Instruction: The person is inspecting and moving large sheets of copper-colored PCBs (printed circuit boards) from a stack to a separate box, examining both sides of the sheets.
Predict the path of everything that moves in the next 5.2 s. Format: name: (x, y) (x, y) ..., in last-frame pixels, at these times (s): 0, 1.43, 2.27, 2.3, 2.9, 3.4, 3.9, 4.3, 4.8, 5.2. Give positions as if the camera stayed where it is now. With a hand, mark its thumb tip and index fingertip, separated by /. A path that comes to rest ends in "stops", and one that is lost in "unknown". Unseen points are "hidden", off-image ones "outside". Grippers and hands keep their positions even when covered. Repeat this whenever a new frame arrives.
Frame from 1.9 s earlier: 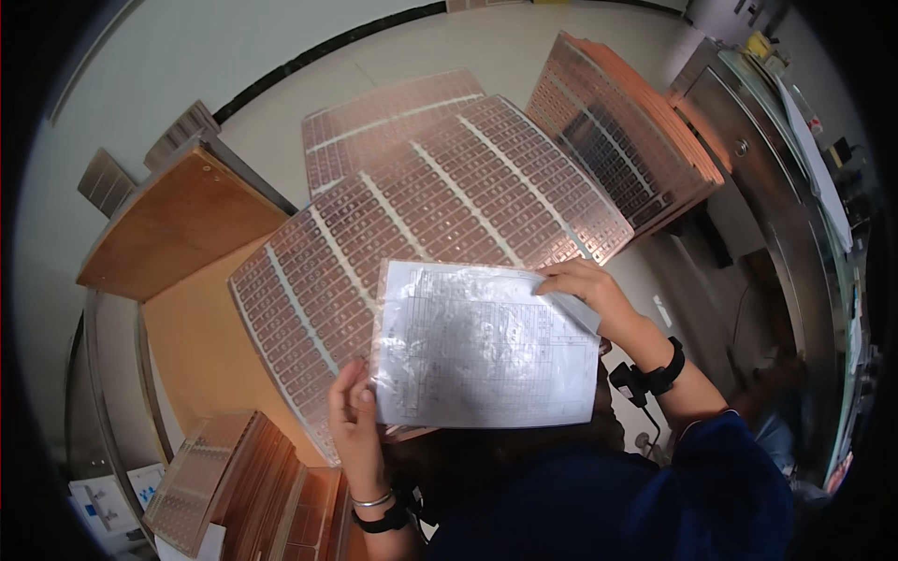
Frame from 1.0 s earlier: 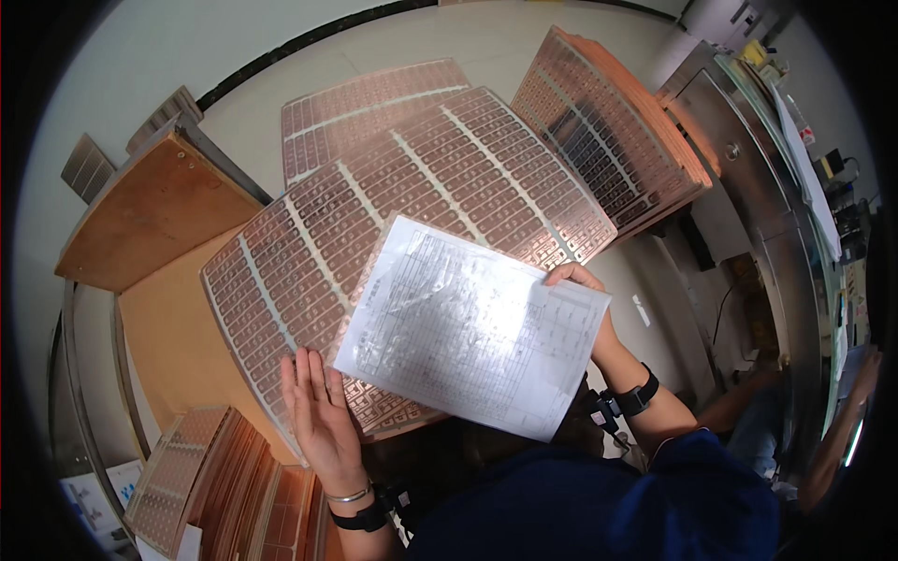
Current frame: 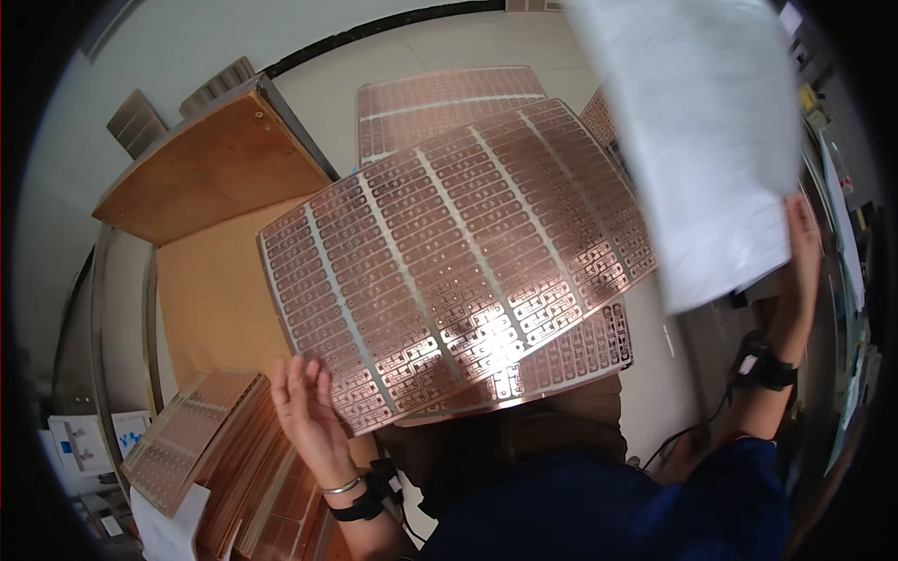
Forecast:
copper PCB sheet: (456, 259) (449, 268) (432, 233) (431, 231) (484, 231) (474, 224) (447, 220) (454, 219) (433, 150) (467, 284)
left hand: (294, 380)/(286, 358) (297, 376)/(307, 357) (255, 389)/(259, 374) (252, 389)/(257, 375) (252, 393)/(253, 382) (254, 396)/(263, 385) (242, 403)/(254, 388) (239, 405)/(250, 384) (197, 415)/(187, 396) (181, 337)/(190, 316)
right hand: (791, 200)/(786, 192) (814, 220)/(812, 213) (670, 193)/(653, 191) (672, 193)/(654, 189) (678, 193)/(656, 192) (673, 206)/(654, 201) (667, 229)/(651, 225) (673, 238)/(658, 232) (701, 188)/(696, 185) (712, 187)/(693, 173)

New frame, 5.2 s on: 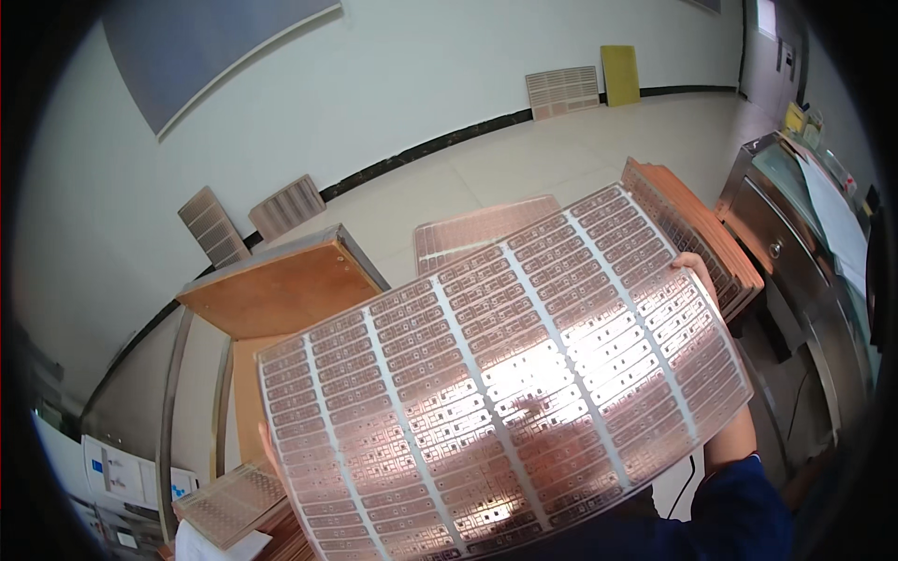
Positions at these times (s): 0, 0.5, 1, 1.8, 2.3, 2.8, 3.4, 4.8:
copper PCB sheet: (498, 393) (450, 387) (408, 300) (406, 321) (403, 326) (361, 356) (484, 338) (496, 314)
left hand: (264, 418)/(272, 404) (286, 420)/(303, 395) (438, 440)/(443, 415) (345, 464)/(349, 444) (325, 490)/(335, 463) (397, 496)/(386, 470) (374, 469)/(360, 444) (379, 482)/(386, 451)
right hand: (694, 281)/(677, 273) (656, 299)/(636, 290) (567, 342)/(558, 317) (592, 337)/(571, 330) (560, 369)/(543, 360) (504, 389)/(485, 389) (654, 310)/(636, 301) (676, 306)/(663, 295)

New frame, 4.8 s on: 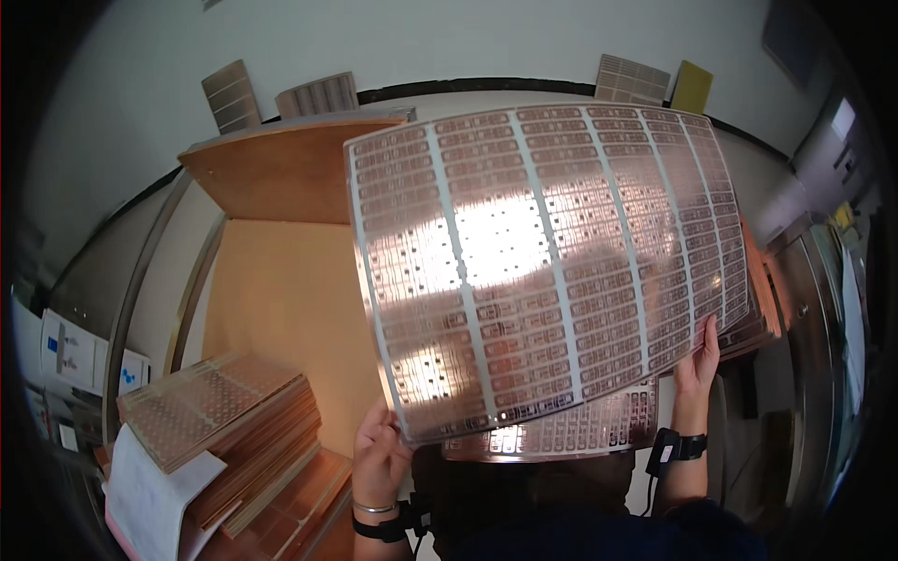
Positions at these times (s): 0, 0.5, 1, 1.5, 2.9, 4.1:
copper PCB sheet: (568, 259) (570, 245) (546, 258) (552, 266) (523, 215) (487, 244)
left hand: (387, 421)/(397, 383) (411, 408)/(402, 373) (441, 396)/(437, 364) (387, 394)/(383, 367) (526, 397)/(517, 354) (333, 392)/(339, 365)
right hand: (715, 319)/(707, 304) (716, 325)/(708, 312) (710, 330)/(697, 313) (733, 335)/(715, 310) (633, 323)/(616, 305) (645, 341)/(632, 317)

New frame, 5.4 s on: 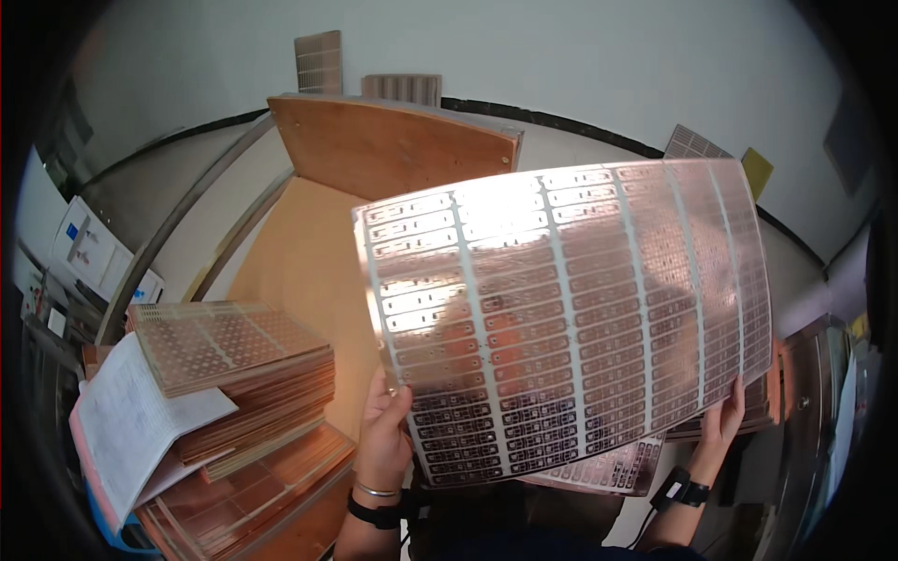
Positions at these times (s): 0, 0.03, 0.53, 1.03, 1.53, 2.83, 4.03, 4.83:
copper PCB sheet: (589, 316) (592, 321) (598, 332) (585, 333) (589, 326) (648, 324) (631, 371) (603, 332)
left hand: (405, 388)/(398, 353) (409, 388)/(404, 354) (434, 394)/(431, 360) (417, 376)/(415, 351) (396, 367)/(394, 344) (416, 364)/(418, 352) (413, 361)/(446, 335) (450, 377)/(441, 332)
right hand: (741, 378)/(738, 359) (742, 385)/(739, 367) (735, 400)/(731, 387) (751, 399)/(744, 386) (754, 388)/(753, 369) (739, 393)/(737, 369) (776, 372)/(770, 351) (737, 409)/(733, 395)

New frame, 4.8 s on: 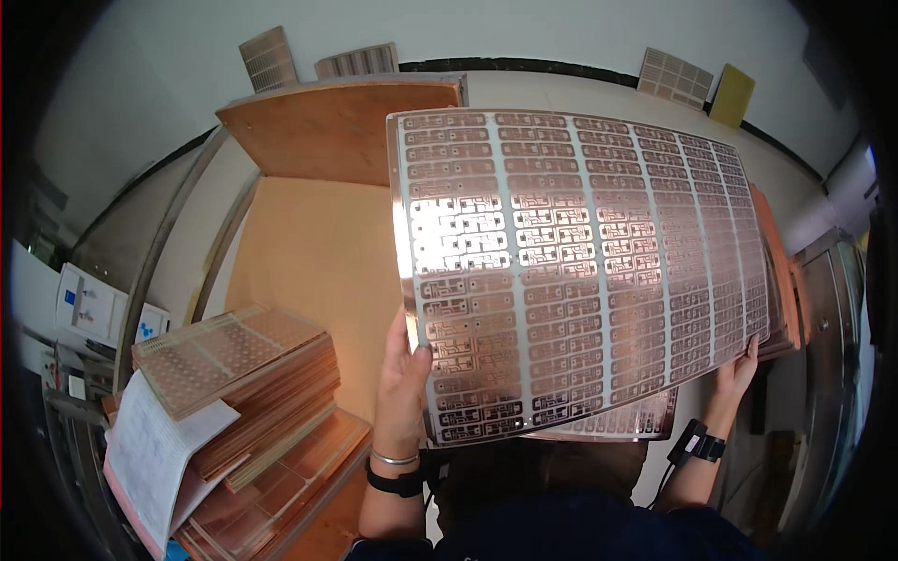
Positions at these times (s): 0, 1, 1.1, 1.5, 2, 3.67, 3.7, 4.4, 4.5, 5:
copper PCB sheet: (596, 269) (607, 229) (604, 227) (599, 224) (598, 260) (531, 212) (531, 212) (450, 218) (412, 213) (296, 254)
left hand: (427, 345)/(416, 299) (392, 350)/(378, 310) (383, 347)/(365, 309) (373, 348)/(356, 311) (356, 361)/(366, 314) (383, 360)/(382, 332) (381, 360)/(380, 332) (360, 361)/(350, 324) (329, 359)/(308, 331) (392, 390)/(396, 368)
right hand: (756, 335)/(749, 320) (753, 336)/(748, 325) (752, 335)/(748, 325) (747, 334)/(742, 319) (747, 333)/(741, 316) (690, 375)/(679, 345) (689, 376)/(678, 347) (682, 288)/(660, 267) (646, 267)/(624, 246) (403, 307)/(399, 306)

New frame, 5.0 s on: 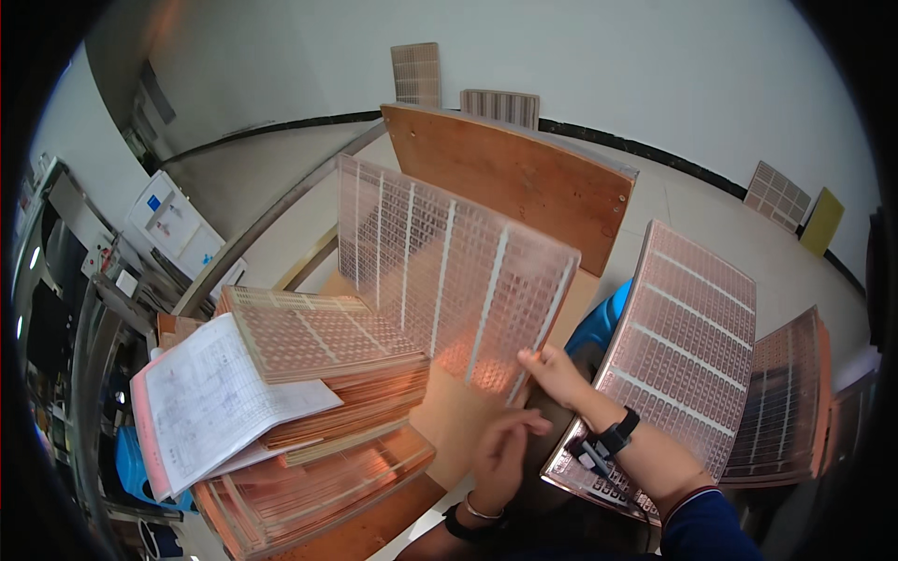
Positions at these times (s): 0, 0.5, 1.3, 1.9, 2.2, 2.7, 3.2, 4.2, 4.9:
copper PCB sheet: (442, 273) (368, 351) (372, 375) stops
copper PCB sheet: (676, 353) (676, 353) (676, 353) (685, 379) (692, 383) (718, 400) (720, 399) (721, 318) (710, 342)
left hand: (512, 423)/(521, 405) (628, 481)/(648, 475) (576, 425)/(588, 417) (558, 423)/(560, 414) (569, 424)/(570, 411) (557, 401)/(563, 396) (544, 392)/(551, 385) (580, 408)/(583, 382) (576, 419)/(579, 399)
right hand: (522, 354)/(515, 352) (478, 429)/(458, 401) (666, 406)/(663, 386) (713, 452)/(732, 431) (717, 451)/(732, 431) (758, 452)/(761, 427) (765, 449)/(767, 419) (786, 422)/(787, 401) (766, 444)/(772, 430)

